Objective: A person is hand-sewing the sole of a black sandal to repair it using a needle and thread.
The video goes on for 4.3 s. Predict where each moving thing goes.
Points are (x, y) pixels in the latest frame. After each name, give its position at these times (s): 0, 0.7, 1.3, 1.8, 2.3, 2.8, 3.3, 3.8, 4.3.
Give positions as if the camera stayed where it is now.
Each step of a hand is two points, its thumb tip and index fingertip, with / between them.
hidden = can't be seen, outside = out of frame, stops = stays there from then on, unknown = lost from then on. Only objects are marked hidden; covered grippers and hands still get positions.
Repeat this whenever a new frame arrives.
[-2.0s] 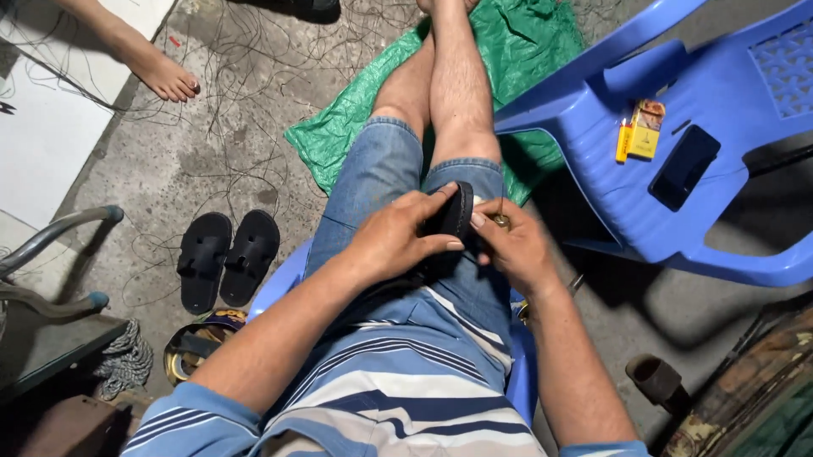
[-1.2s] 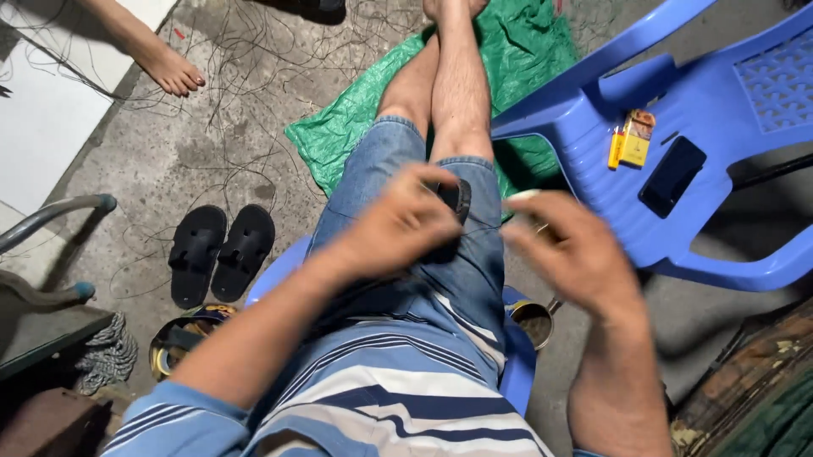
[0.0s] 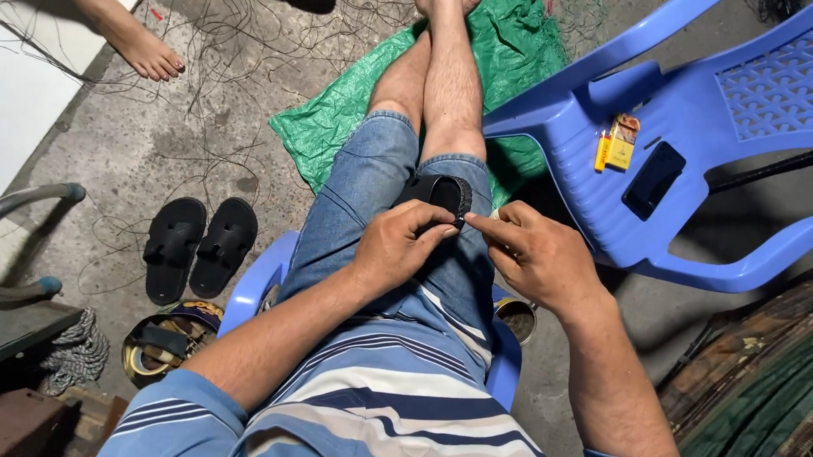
black sandal: (438, 206) (440, 206) (451, 196) (452, 215) (445, 216) (431, 215) (431, 215) (440, 216) (444, 211)
brass-handled sewing awl: (475, 221) (485, 224) (489, 224) (568, 234) (505, 239) (524, 223) (512, 227) (500, 231) (513, 231)
black sewing thread: (460, 221) (471, 223) (475, 220) (507, 224) (473, 225) (452, 211) (437, 215) (454, 221) (471, 222)
left hand: (451, 225)/(454, 218) (466, 227)/(471, 220) (465, 223)/(471, 220) (465, 221)/(491, 201) (441, 235)/(455, 173) (388, 207)/(400, 159) (44, 100)/(56, 83) (428, 233)/(434, 214) (449, 234)/(452, 200)
right hand: (493, 240)/(471, 222) (496, 242)/(482, 221) (492, 241)/(476, 221) (545, 264)/(521, 230) (481, 238)/(482, 232) (492, 219)/(495, 206) (673, 221)/(685, 204) (477, 233)/(473, 225) (485, 230)/(480, 224)

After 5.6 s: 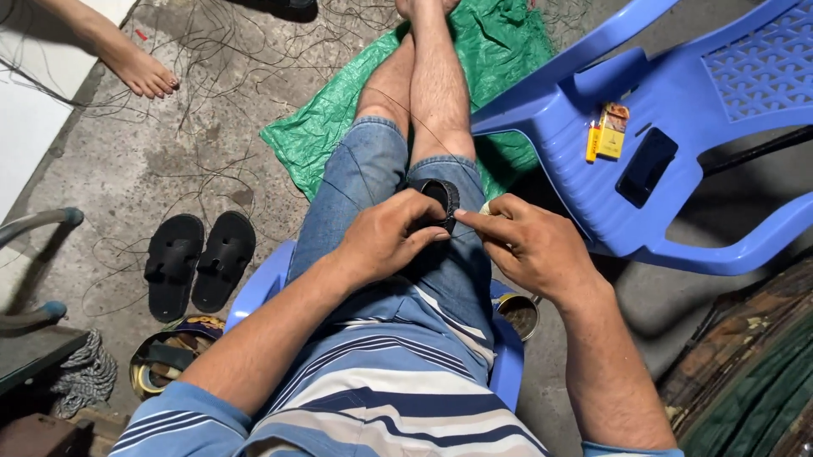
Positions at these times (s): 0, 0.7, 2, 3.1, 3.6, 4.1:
black sandal: (433, 207) (434, 204) (444, 238) (423, 219) (423, 219) (436, 221)
brass-handled sewing awl: (467, 218) (476, 217) (474, 224) hidden (638, 212) (497, 236)
black sewing thread: (413, 127) (410, 124) (431, 132) (430, 132) (419, 215) (453, 143)
left hand: (445, 231)/(445, 213) (458, 226)/(461, 220) (453, 229)/(472, 194) (376, 181)/(387, 162) (269, 174)/(271, 151) (422, 240)/(431, 236)
right hand: (481, 234)/(462, 218) (482, 231)/(469, 215) (483, 253)/(467, 226) (601, 174)/(609, 187) (613, 209)/(619, 191) (471, 234)/(470, 228)

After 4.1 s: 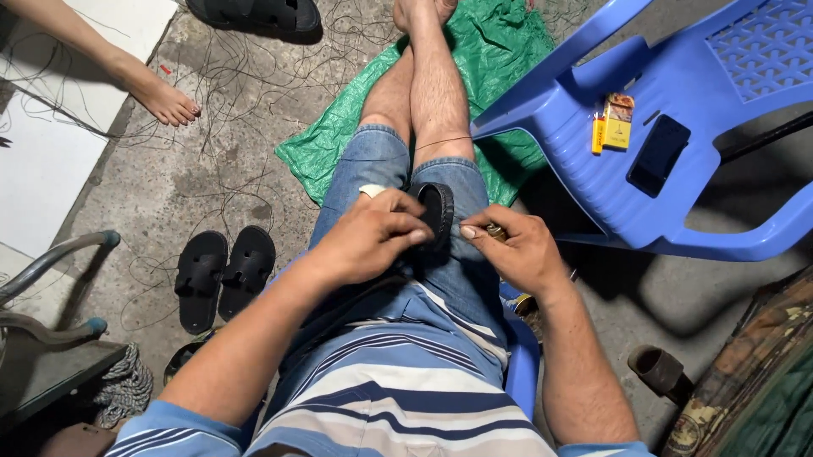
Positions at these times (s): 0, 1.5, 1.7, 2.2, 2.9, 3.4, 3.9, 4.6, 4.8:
brass-handled sewing awl: (493, 230) (560, 214) (533, 219) (468, 232) (475, 231) (470, 228) (466, 232) (504, 253) (501, 246)
black sewing thread: (442, 142) (430, 215) (426, 223) (441, 229) (459, 236) (447, 233) (449, 221) (464, 246) (463, 242)
left hand: (418, 236)/(427, 232) (357, 201)/(362, 198) (102, 164)/(101, 172) (435, 244)/(436, 223) (453, 234)/(458, 229) (430, 234)/(431, 231) (441, 220)/(448, 196) (429, 226)/(460, 210) (433, 239)/(446, 200)
right hand: (467, 229)/(467, 224) (529, 211)/(526, 189) (587, 203)/(575, 178) (478, 250)/(459, 230) (488, 250)/(467, 229) (477, 242)/(466, 224) (473, 246)/(465, 224) (473, 256)/(476, 226) (484, 239)/(481, 240)

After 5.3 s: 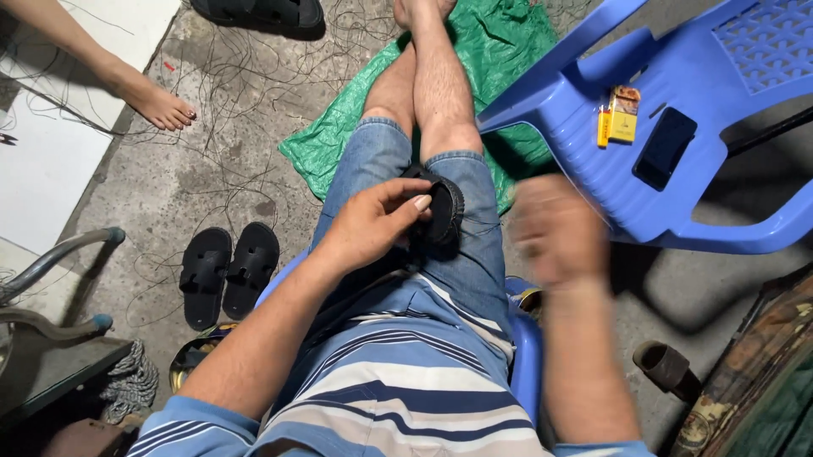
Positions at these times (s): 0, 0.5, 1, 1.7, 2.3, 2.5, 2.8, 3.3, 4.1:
black sandal: (434, 211) (431, 205) (431, 205) (432, 195) (436, 199) (432, 194) stops
brass-handled sewing awl: (507, 226) (506, 222) (505, 219) (516, 230) (480, 212) (478, 212) (478, 206) (480, 205) (484, 213)
black sewing thread: (457, 218) (439, 221) (468, 227) (472, 227) hidden hidden hidden hidden (469, 217)
left hand: (423, 204)/(428, 187) (407, 223)/(414, 221) (409, 283)/(425, 292) (460, 242)/(466, 206) (433, 216)/(443, 187) (451, 221)/(451, 200) (455, 215)/(458, 208) (453, 215)/(457, 206) (464, 220)/(468, 211)
right hand: (548, 191)/(538, 193) (728, 222)/(717, 215) (479, 222)/(477, 216) (489, 238)/(486, 230) (492, 230)/(473, 210) (493, 228)/(471, 210) (497, 228)/(475, 209) (501, 220)/(476, 204) (498, 228)/(483, 210)

